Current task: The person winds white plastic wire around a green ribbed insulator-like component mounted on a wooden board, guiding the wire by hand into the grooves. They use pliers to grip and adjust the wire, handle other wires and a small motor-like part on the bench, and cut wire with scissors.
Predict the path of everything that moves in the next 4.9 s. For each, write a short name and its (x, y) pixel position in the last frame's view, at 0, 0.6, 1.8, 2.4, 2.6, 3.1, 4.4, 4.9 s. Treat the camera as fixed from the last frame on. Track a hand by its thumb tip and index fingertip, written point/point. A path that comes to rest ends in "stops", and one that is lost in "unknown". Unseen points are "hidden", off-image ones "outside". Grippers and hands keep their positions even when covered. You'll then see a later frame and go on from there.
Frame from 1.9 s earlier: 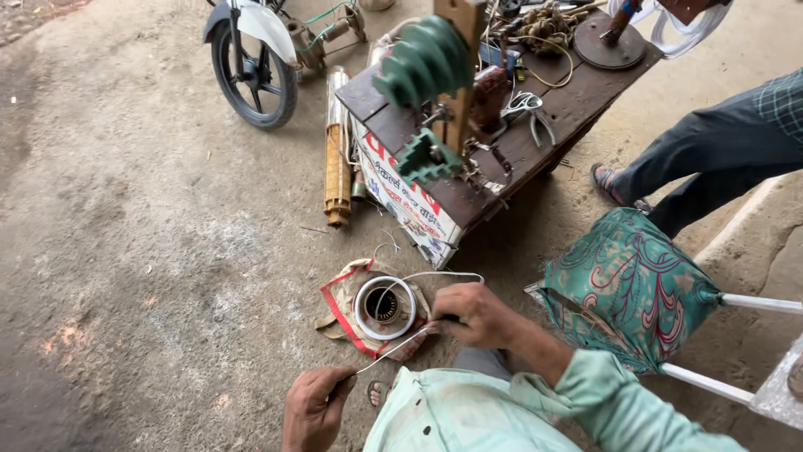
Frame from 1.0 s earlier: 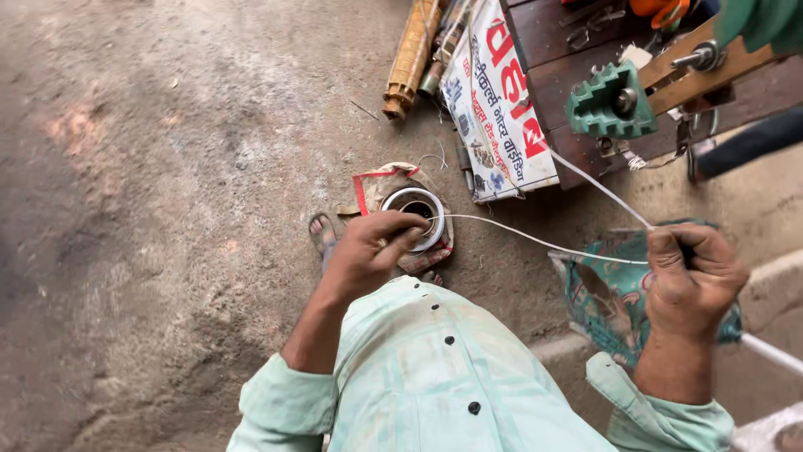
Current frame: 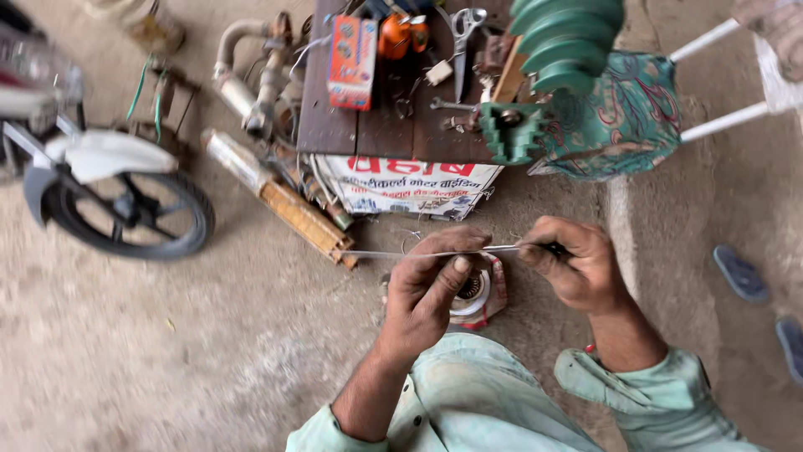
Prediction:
green ribbed winding former on wooden board: (546, 63) (546, 63) (546, 63) (562, 71) (561, 80) (555, 108) (563, 65) (568, 59)
white plastic-coated wire: (497, 249) (542, 116) (545, 104) (535, 59) (545, 74) (536, 103) (545, 115) (552, 93)
left hand: (467, 261)/(481, 248) (427, 121)/(441, 121) outside/(534, 4) outside outside/(595, 4) (584, 38)/(584, 37) (548, 16)/(552, 20) (545, 8)/(562, 13)
right hand: (521, 252)/(528, 250) (594, 110)/(626, 108) (574, 149)/(570, 158) (565, 132)/(558, 131) (564, 133)/(558, 131) (561, 147)/(558, 142) (511, 174)/(519, 170) (439, 146)/(446, 149)

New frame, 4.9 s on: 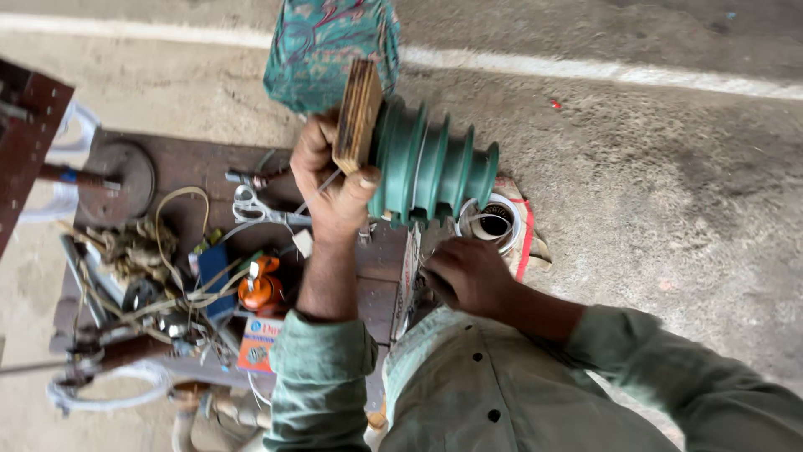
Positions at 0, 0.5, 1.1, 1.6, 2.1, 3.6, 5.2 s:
green ribbed winding former on wooden board: (412, 153) (437, 161) (420, 153) (418, 152) (402, 149) (409, 150) (417, 153)
white plastic-coated wire: (418, 163) (438, 161) (428, 170) (429, 164) (425, 173) (424, 172) (431, 170)
left hand: (372, 182)/(345, 149) (393, 189)/(372, 101) (384, 185)/(369, 98) (381, 186)/(369, 101) stops
right hand: (431, 278)/(435, 270) (471, 79)/(501, 74) (431, 271)/(440, 267) (445, 160)/(445, 148) (445, 195)/(478, 178) (442, 242)/(454, 228) (470, 95)/(495, 83)

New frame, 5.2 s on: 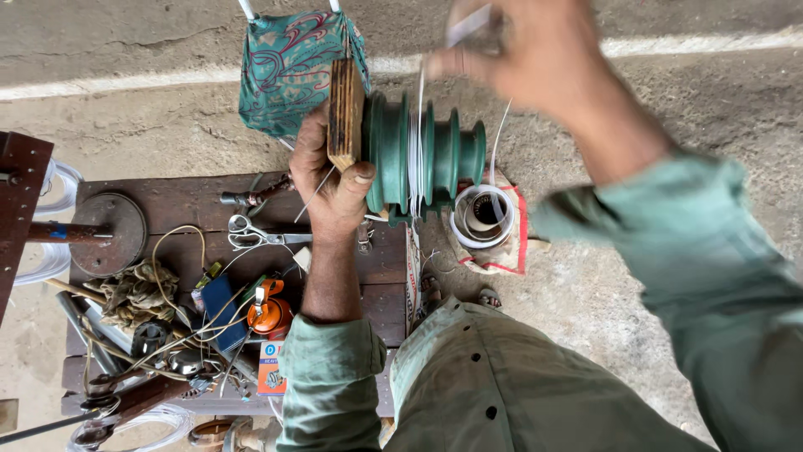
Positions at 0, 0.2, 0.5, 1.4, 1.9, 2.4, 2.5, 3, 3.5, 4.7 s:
right hand: (440, 81)/(462, 66) (427, 138)/(433, 140) (433, 274)/(439, 265) (444, 173)/(474, 153) (424, 256)/(437, 258) (429, 122)/(435, 119) (428, 194)/(435, 185) (442, 68)/(468, 59) (437, 270)/(447, 263) (420, 187)/(423, 161)

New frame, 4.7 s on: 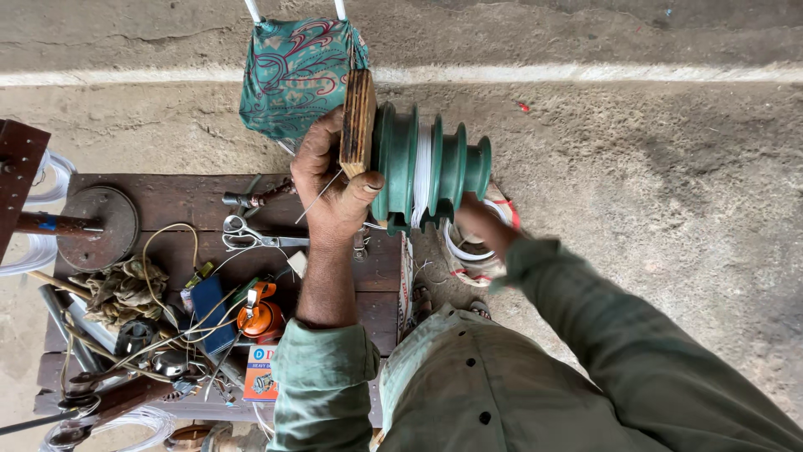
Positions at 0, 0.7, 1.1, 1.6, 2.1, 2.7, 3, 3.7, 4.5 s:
left hand: (377, 186)/(354, 111) (375, 190)/(355, 113) (374, 191)/(355, 115) (380, 188)/(356, 111) (386, 179)/(357, 110) (389, 180)/(360, 107) (399, 178)/(364, 108) stops
right hand: (418, 197)/(423, 172) (432, 163)/(430, 160) (451, 227)/(454, 216) (420, 251)/(428, 258) (429, 103)/(443, 109) (442, 155)/(472, 136) (440, 149)/(432, 129) (433, 84)/(445, 86) (451, 75)/(476, 65)

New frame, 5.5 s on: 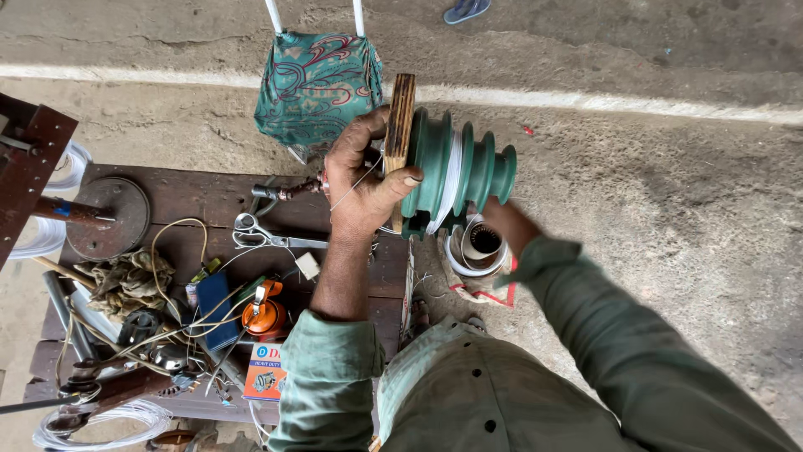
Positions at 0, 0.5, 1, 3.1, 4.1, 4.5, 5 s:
right hand: (438, 187)/(448, 173) (482, 156)/(512, 141) (423, 272)/(435, 277) (441, 176)/(446, 165) (429, 285)/(440, 281) (455, 136)/(459, 135) (458, 244)/(487, 237)

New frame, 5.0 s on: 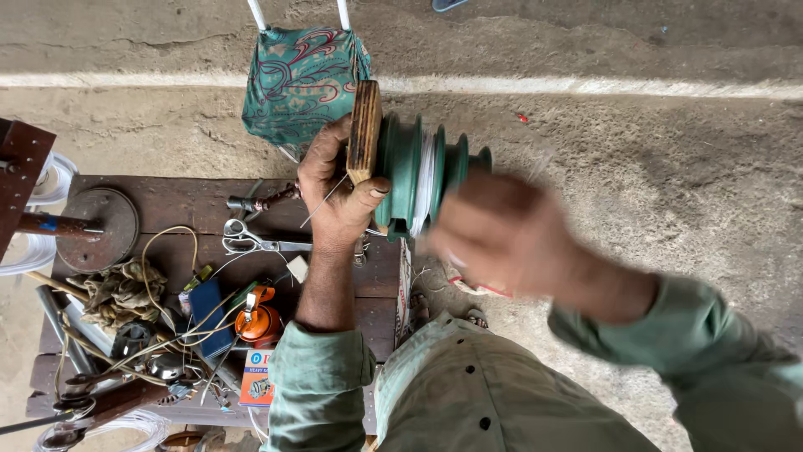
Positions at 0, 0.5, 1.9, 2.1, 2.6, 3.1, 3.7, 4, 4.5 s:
right hand: (438, 247)/(467, 239) (415, 263)/(428, 265) (436, 208)/(434, 184) (419, 293)/(435, 288) (422, 178)/(425, 165) (435, 178)/(470, 152) (433, 297)/(444, 288) (441, 97)/(468, 92) (421, 301)/(430, 291)

